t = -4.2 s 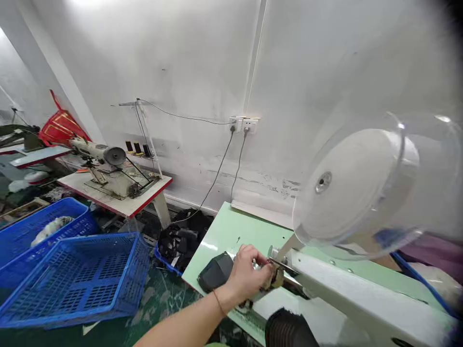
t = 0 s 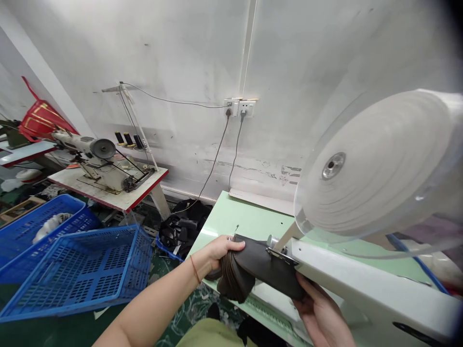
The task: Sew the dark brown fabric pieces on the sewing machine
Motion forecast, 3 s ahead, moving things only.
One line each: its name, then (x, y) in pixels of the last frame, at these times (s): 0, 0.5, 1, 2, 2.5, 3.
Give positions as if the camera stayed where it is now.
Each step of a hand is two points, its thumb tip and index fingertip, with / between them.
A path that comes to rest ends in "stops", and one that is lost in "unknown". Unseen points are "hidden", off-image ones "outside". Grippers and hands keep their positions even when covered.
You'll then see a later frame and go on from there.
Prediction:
stack of dark brown fabric pieces: (237, 276) (238, 312) (254, 277) (248, 307) (255, 310) (258, 279)
small metal thread snips: hidden (226, 272) (226, 249) (222, 259) (226, 261) (228, 247)
left hand: (247, 245)/(245, 250) (240, 309)/(241, 282) (247, 257)/(244, 256) (241, 282)/(248, 259) (245, 283)/(252, 259) (250, 254)/(247, 257)

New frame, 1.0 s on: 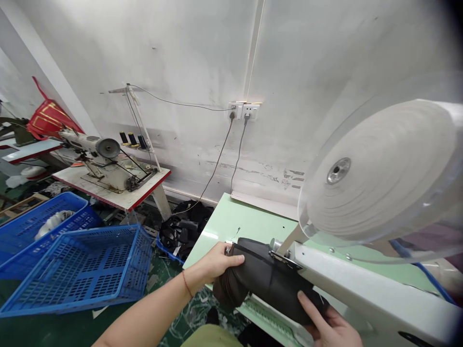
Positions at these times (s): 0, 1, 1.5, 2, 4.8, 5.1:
stack of dark brown fabric pieces: (257, 280) (251, 309) (258, 312) (260, 282) (258, 278) (248, 277)
small metal thread snips: (229, 251) (226, 260) (229, 262) (231, 249) hidden hidden
left hand: (250, 258)/(246, 258) (244, 283)/(252, 261) (248, 285)/(255, 261) (253, 256)/(250, 259) (254, 258)/(254, 256) (252, 248)/(251, 253)

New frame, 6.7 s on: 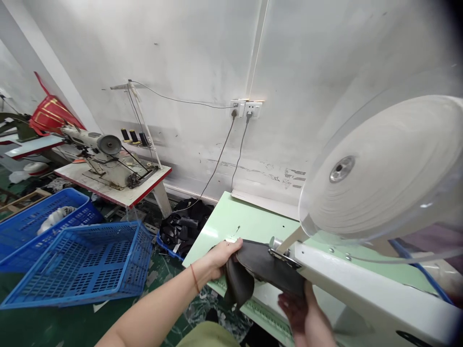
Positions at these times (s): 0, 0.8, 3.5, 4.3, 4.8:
stack of dark brown fabric pieces: (250, 272) (263, 277) (277, 281) (274, 267) (274, 267)
stack of dark brown fabric pieces: (211, 252) (211, 252) hidden (216, 260) (218, 267)
left hand: (246, 241)/(243, 254) (251, 258)/(250, 256) (256, 259)/(246, 255) (217, 244)/(216, 244) (224, 278)/(217, 260)
right hand: (295, 279)/(288, 282) (296, 290)/(298, 291) (305, 291)/(302, 291) unknown

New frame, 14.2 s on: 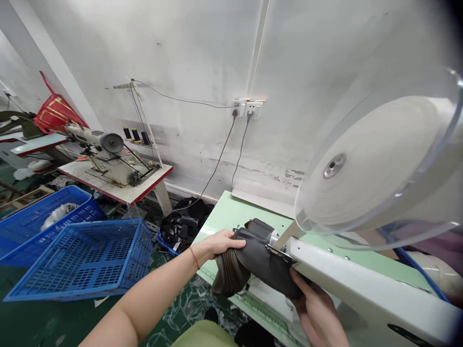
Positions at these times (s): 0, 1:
stack of dark brown fabric pieces: (242, 267) (255, 276)
right hand: (293, 268)/(296, 264) (297, 283)/(297, 280)

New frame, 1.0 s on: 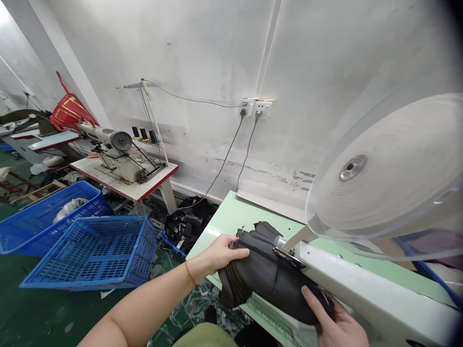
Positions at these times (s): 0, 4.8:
stack of dark brown fabric pieces: (260, 278) (238, 305)
left hand: (253, 253)/(250, 253) (247, 294)/(237, 272)

